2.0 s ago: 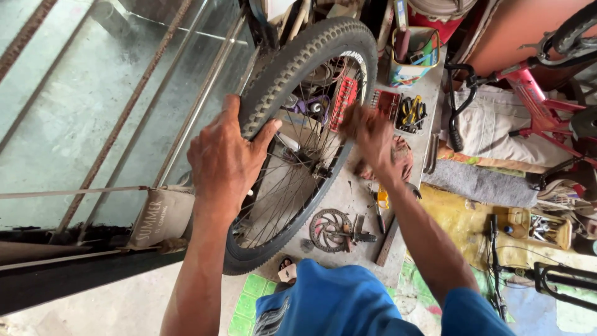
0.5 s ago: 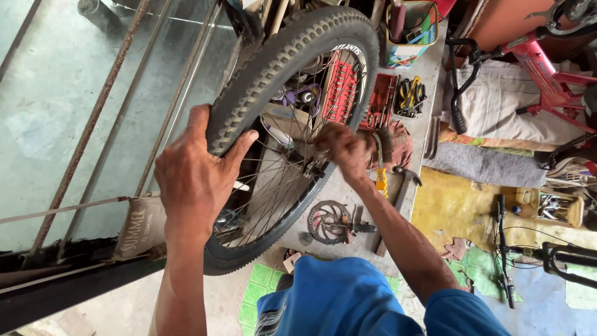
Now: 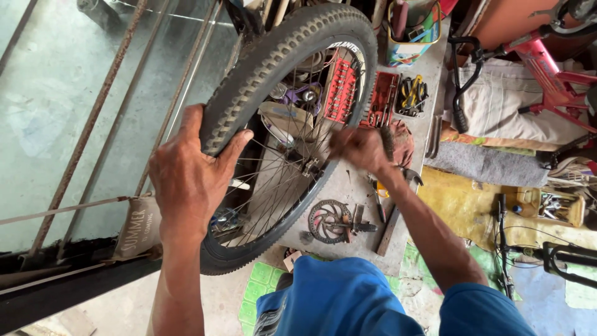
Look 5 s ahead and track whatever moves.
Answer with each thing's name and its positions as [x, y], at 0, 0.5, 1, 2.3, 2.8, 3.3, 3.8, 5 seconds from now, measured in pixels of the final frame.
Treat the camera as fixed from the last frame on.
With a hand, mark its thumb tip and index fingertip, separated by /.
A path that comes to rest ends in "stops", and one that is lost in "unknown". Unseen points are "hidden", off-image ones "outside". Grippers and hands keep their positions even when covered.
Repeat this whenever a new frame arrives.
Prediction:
bicycle wheel with black knobby tire: [293, 150] [291, 146] [294, 147] [297, 149] [303, 150] [303, 153] [310, 154] [305, 152]
small reddish-brown rag: [340, 142] [327, 141] [332, 133] [319, 161] [326, 166] [334, 146] [347, 157] [318, 165]
left hand: [250, 131]/[210, 120] [247, 132]/[207, 118] [248, 132]/[210, 117] [247, 137]/[209, 121] [246, 144]/[207, 125] [245, 156]/[204, 136] [253, 158]/[213, 136] [237, 143]/[199, 132]
right hand: [337, 133]/[334, 140] [335, 138]/[333, 145] [335, 123]/[329, 126] [328, 163]/[319, 156] [335, 156]/[329, 168] [337, 146]/[328, 145] [346, 147]/[340, 141] [325, 170]/[316, 158]

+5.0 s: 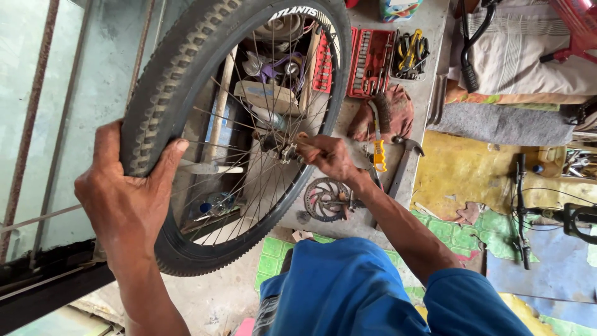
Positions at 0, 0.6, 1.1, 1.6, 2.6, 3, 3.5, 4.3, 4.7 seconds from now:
bicycle wheel with black knobby tire: [267, 141] [270, 143] [269, 144] [270, 139] [265, 146] [259, 151] [258, 152] [245, 161] [246, 161]
small reddish-brown rag: [304, 145] [304, 148] [306, 152] [304, 161] [302, 170] [296, 172] [296, 171] [289, 171] [288, 172]
left hand: [185, 140]/[142, 131] [187, 146]/[143, 135] [190, 149]/[145, 138] [190, 140]/[147, 132] [206, 142]/[159, 126] [206, 139]/[157, 123] [202, 131]/[155, 120] [197, 133]/[147, 120] [194, 131]/[150, 119]
right hand: [312, 149]/[301, 138] [315, 144]/[303, 140] [303, 152]/[298, 151] [299, 155]/[296, 145] [306, 160]/[301, 160] [295, 162]/[293, 166] [300, 179]/[295, 159] [291, 174]/[295, 157] [288, 174]/[290, 158]

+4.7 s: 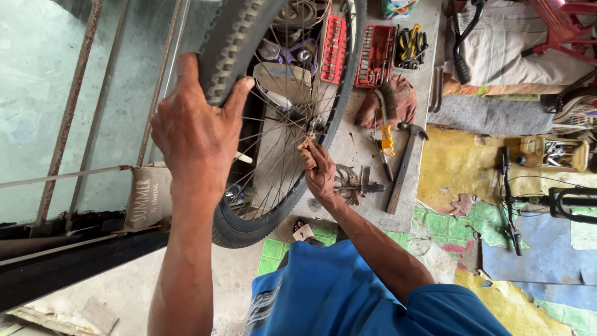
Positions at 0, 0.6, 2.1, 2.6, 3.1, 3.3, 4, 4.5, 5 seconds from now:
bicycle wheel with black knobby tire: [294, 115] [293, 112] [297, 115] [293, 121] [312, 128] [346, 139] [434, 138] [480, 180] [448, 176]
small reddish-brown rag: [306, 152] [299, 153] [306, 158] [305, 162] [453, 97] [551, 31] outside outside outside
left hand: [246, 83]/[205, 70] [241, 78]/[201, 66] [252, 86]/[202, 73] [267, 98]/[218, 78] [305, 149]/[268, 110] [340, 161]/[324, 109] [415, 125]/[457, 77] [481, 99]/[553, 54] [502, 10]/outside
right hand: [307, 154]/[307, 140] [301, 160]/[298, 148] [307, 164]/[306, 153] [305, 164]/[302, 164] [465, 100]/[441, 121] [560, 30]/[548, 24] outside outside/[566, 196] outside/[544, 37]

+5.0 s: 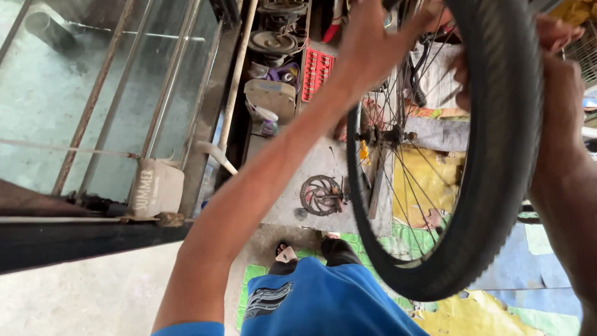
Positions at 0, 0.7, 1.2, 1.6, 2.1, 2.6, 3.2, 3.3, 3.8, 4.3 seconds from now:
bicycle wheel with black knobby tire: [420, 138] [323, 122] [315, 112] [330, 86] [336, 73] [323, 76] stops
small reddish-brown rag: [554, 34] [402, 48] [346, 49] [345, 151] [317, 125] [315, 129] [310, 132] [312, 129] [321, 130] [340, 116]
left hand: [442, 17]/outside [336, 112]/[333, 38] [298, 95]/[296, 35] [299, 51]/[289, 6] [286, 42]/outside [270, 50]/[256, 7] [262, 56]/[250, 10] [263, 59]/[251, 8] [269, 60]/[259, 14] [270, 64]/[255, 17]
right hand: [523, 38]/[470, 29] [390, 39]/[391, 31] [352, 54]/[337, 45] [348, 155]/[344, 145] [319, 127]/[317, 112] [317, 135]/[318, 118] [321, 136]/[316, 119] [319, 135]/[314, 120] [330, 130]/[317, 118] [340, 114]/[337, 105]

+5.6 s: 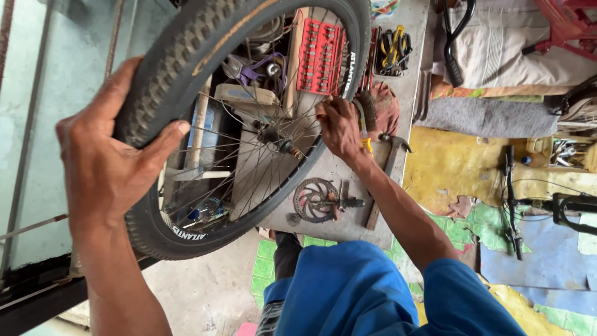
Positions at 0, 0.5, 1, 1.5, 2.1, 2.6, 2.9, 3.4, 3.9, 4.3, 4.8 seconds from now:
bicycle wheel with black knobby tire: [266, 134] [264, 135] [278, 140] [286, 144] [287, 133] [281, 127] [279, 128] [275, 132] [276, 136] [274, 134] [268, 130]
small reddish-brown rag: [325, 110] [316, 119] [357, 116] [330, 136] [308, 152] [321, 149] [303, 148] [305, 155] [307, 169] [306, 170] [303, 154]
left hand: [184, 122]/[156, 63] [185, 121]/[155, 58] [206, 142]/[178, 81] [214, 147]/[185, 83] [193, 134]/[164, 65] [191, 123]/[166, 54] [191, 123]/[164, 58] [197, 121]/[172, 61] [209, 120]/[176, 57] [202, 110]/[173, 46] [196, 104]/[164, 41]
right hand: [326, 117]/[323, 108] [312, 121]/[310, 118] [366, 108]/[357, 109] [330, 129]/[329, 118] [305, 142]/[301, 141] [324, 147]/[315, 137] [307, 155]/[296, 139] [309, 156]/[306, 147] [305, 165]/[310, 169] [307, 164]/[305, 166] [302, 162]/[296, 145]

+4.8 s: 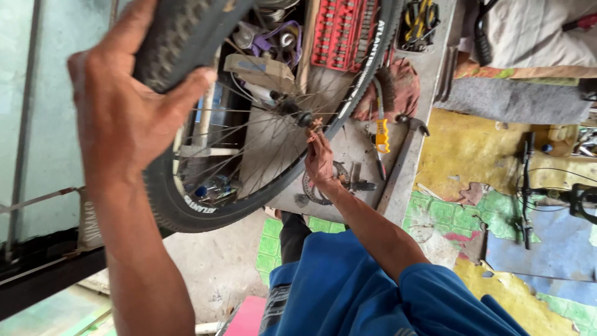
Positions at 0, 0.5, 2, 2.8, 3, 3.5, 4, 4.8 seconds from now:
bicycle wheel with black knobby tire: [285, 105] [287, 107] [272, 115] [277, 112] [264, 111] [259, 110] [264, 121] [261, 117]
small reddish-brown rag: [314, 133] [320, 142] [279, 140] [223, 144] [267, 127] [250, 104] [265, 34] [294, 62]
left hand: [205, 73]/outside [202, 71]/outside [209, 77]/outside [220, 67]/outside [200, 71]/outside [204, 76]/outside [206, 86]/[149, 8] [196, 86]/[144, 18]
right hand: [313, 142]/[308, 124] [324, 146]/[314, 141] [289, 154]/[278, 142] [247, 148]/[222, 129] [280, 132]/[264, 112] [259, 115]/[244, 95] [276, 54]/[271, 36] [301, 66]/[284, 61]

